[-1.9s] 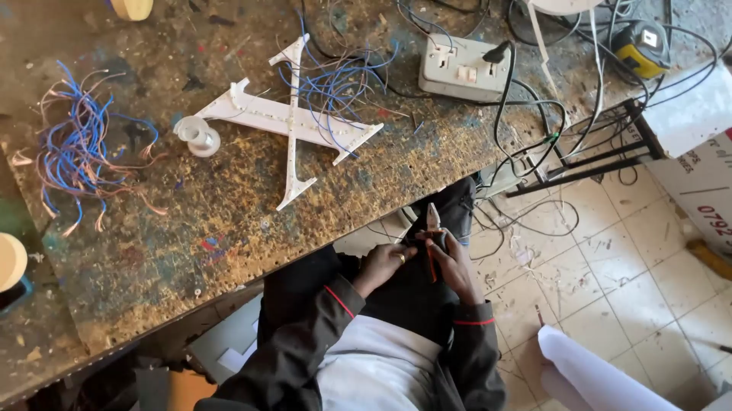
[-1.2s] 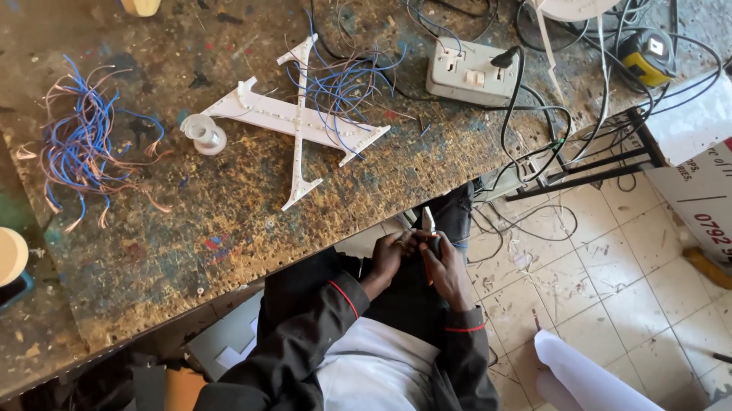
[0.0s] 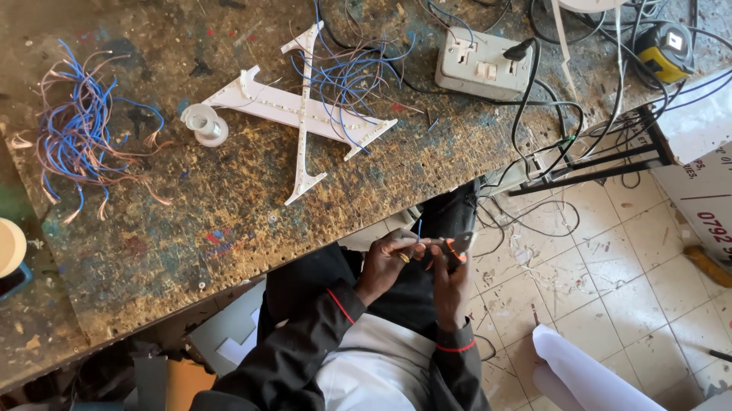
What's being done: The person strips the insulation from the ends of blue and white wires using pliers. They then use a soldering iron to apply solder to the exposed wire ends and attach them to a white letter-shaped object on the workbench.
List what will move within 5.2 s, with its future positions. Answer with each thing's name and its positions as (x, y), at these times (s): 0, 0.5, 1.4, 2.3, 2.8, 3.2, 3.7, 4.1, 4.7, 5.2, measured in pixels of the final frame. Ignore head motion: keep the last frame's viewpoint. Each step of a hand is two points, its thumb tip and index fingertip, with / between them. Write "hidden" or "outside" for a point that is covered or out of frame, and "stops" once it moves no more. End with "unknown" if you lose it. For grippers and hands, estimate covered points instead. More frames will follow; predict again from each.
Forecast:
pliers with orange and black handles: (453, 251) (437, 248) (441, 252) (431, 250) (437, 255) (435, 266) (464, 233) (472, 219) (474, 203) (472, 204)
length of blue and white wire: (420, 236) (420, 241) (418, 248) (414, 251) (415, 262) (402, 266) (391, 237) (398, 228) (401, 215) (401, 215)
left hand: (420, 244)/(422, 242) (415, 248)/(420, 243) (409, 245)/(420, 233) (409, 242)/(415, 236) (409, 258)/(407, 253) (390, 266)/(389, 264) (348, 252)/(340, 252) (342, 243)/(336, 242) (353, 241)/(348, 245) (349, 237)/(341, 243)
right hand: (425, 241)/(429, 242) (422, 250)/(434, 247) (422, 249)/(434, 244) (416, 257)/(426, 249) (419, 261)/(425, 255) (416, 269)/(414, 263) (442, 234)/(445, 235) (444, 220)/(448, 216) (449, 198)/(452, 194) (446, 199)/(448, 197)

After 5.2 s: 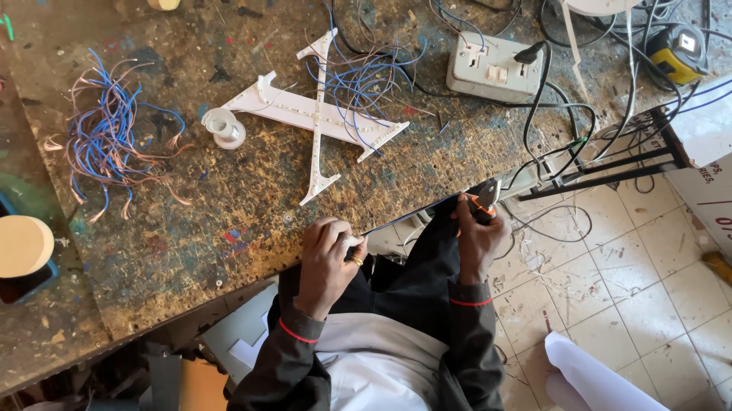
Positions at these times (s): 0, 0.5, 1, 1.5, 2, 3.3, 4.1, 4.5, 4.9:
pliers with orange and black handles: (483, 204) (465, 258) (478, 265) (407, 286) (413, 277) (403, 265) (396, 267) stops
length of blue and white wire: (412, 215) (434, 252) (431, 252) (435, 240) (444, 256) (439, 249) stops
left hand: (361, 236)/(353, 242) (428, 270)/(427, 251) (410, 254)/(408, 264) (390, 241)/(393, 251) (379, 268)/(402, 255) (377, 265)/(392, 251) (385, 256)/(387, 259) (397, 278)/(400, 285) (376, 168)/(387, 167)
right hand: (457, 200)/(459, 197) (440, 254)/(441, 253) (460, 253)/(453, 259) (398, 300)/(386, 299) (401, 289)/(392, 283) (392, 275)/(397, 284) (392, 280)/(392, 283) (398, 285)/(396, 279) (391, 277)/(391, 276)

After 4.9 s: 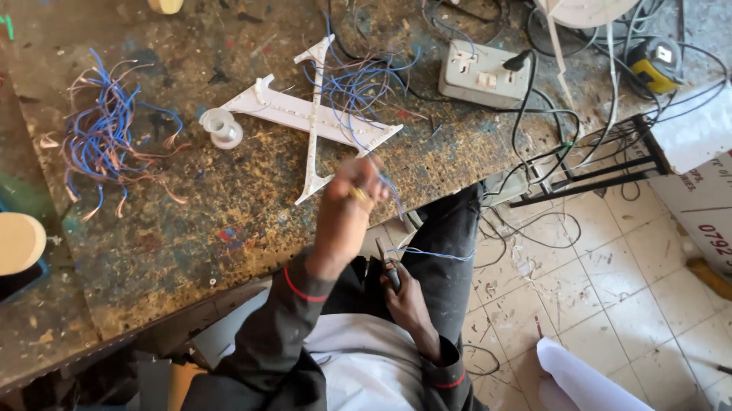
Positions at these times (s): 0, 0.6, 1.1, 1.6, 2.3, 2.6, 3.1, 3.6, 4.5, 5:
pliers with orange and black handles: (389, 267) (404, 289) (419, 310) (455, 249) (475, 215) (480, 205) (478, 201) (466, 221) (444, 287) (408, 276)
length of blue and white wire: (430, 253) (434, 258) (435, 250) (404, 252) (401, 229) (405, 217) (405, 214) (400, 223) (436, 244) (441, 246)
left hand: (370, 166)/(381, 166) (405, 264)/(394, 258) (385, 255)/(394, 258) (364, 255)/(364, 272) (349, 251)/(350, 258) (359, 253)/(358, 257) (354, 242)/(345, 249) (353, 276)/(341, 259) (396, 238)/(396, 246) (397, 242)/(398, 242)
right hand: (384, 277)/(384, 277) (390, 297)/(383, 285) (425, 331)/(417, 313) (429, 255)/(438, 239) (448, 219)/(459, 208) (453, 202)/(470, 193) (455, 197)/(471, 187) (444, 224)/(453, 213) (431, 282)/(432, 264) (398, 298)/(398, 294)

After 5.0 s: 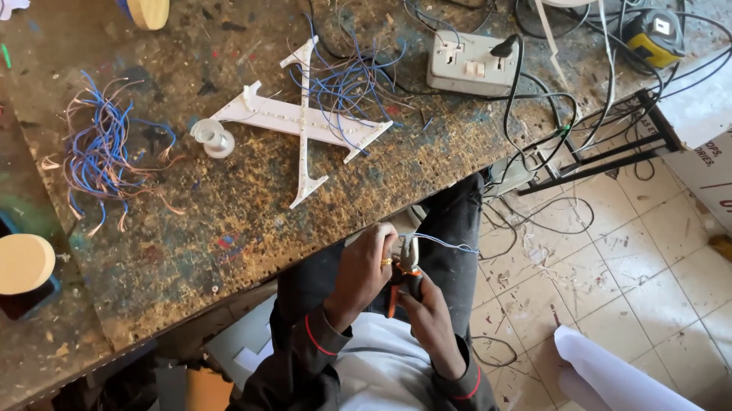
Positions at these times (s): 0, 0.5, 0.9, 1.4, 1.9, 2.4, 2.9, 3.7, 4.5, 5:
pliers with orange and black handles: (407, 272) (405, 270) (406, 266) (406, 266) (407, 265) (412, 259) (406, 265) (414, 289) (455, 264) (473, 231)
length of blue and white wire: (437, 240) (439, 242) (439, 246) (439, 245) (440, 244) (442, 247) (443, 252) (447, 236) (432, 251) (417, 230)
left hand: (392, 238)/(393, 238) (401, 249)/(400, 240) (397, 254)/(401, 250) (399, 255)/(401, 250) (398, 257)/(400, 244) (376, 228)/(379, 230) (410, 180)/(426, 148) (424, 233)/(425, 239) (396, 274)/(425, 271) (332, 246)/(340, 255)
right hand: (398, 294)/(398, 290) (394, 274)/(399, 287) (394, 270)/(399, 287) (391, 282)/(387, 282) (392, 274)/(391, 284) (400, 266)/(400, 279) (392, 270)/(403, 287) (407, 303)/(400, 301) (443, 262)/(433, 249) (447, 229)/(459, 228)

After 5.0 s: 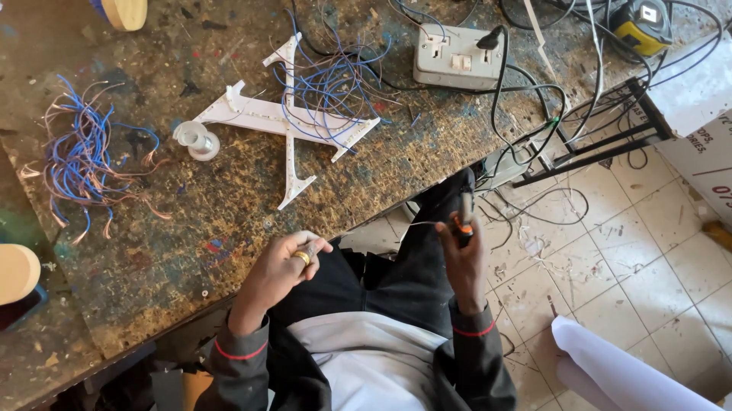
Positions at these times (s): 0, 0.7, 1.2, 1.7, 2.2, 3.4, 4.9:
pliers with orange and black handles: (463, 225) (466, 191) (456, 215) (405, 267) (416, 243) (456, 192) (430, 262)
length of blue and white wire: (406, 226) (379, 214) (390, 228) (392, 234) (379, 237) (388, 206) (408, 250)
left hand: (320, 245)/(329, 253) (316, 255)/(312, 261) (330, 258)/(331, 252) (355, 261)/(349, 261) (326, 248)/(319, 253) (341, 237)/(334, 245) (404, 251)/(403, 249)
right hand: (438, 224)/(449, 222) (443, 179)/(456, 180) (439, 203)/(440, 204) (385, 259)/(394, 250) (393, 238)/(406, 233) (434, 187)/(438, 184) (400, 258)/(403, 253)

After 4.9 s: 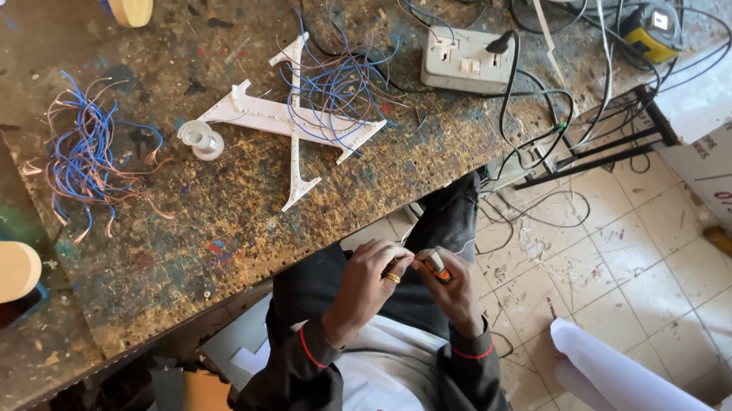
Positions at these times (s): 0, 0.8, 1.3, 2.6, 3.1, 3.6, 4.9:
pliers with orange and black handles: (438, 268) (423, 303) (403, 281) (417, 276) (405, 276) (410, 273) (437, 268)
length of blue and white wire: (416, 257) (426, 239) (434, 242) (440, 255) (441, 264) (442, 263) (423, 265)
left hand: (413, 258)/(412, 255) (388, 245)/(387, 256) (391, 247)/(390, 253) (407, 263)/(406, 264) (398, 251)/(401, 253) (398, 251)/(398, 257) (409, 267)/(410, 266)
right hand: (408, 264)/(411, 259) (439, 269)/(428, 271) (390, 286)/(384, 275) (397, 275)/(404, 287) (397, 275)/(397, 281) (407, 273)/(393, 273) (415, 266)/(409, 268)

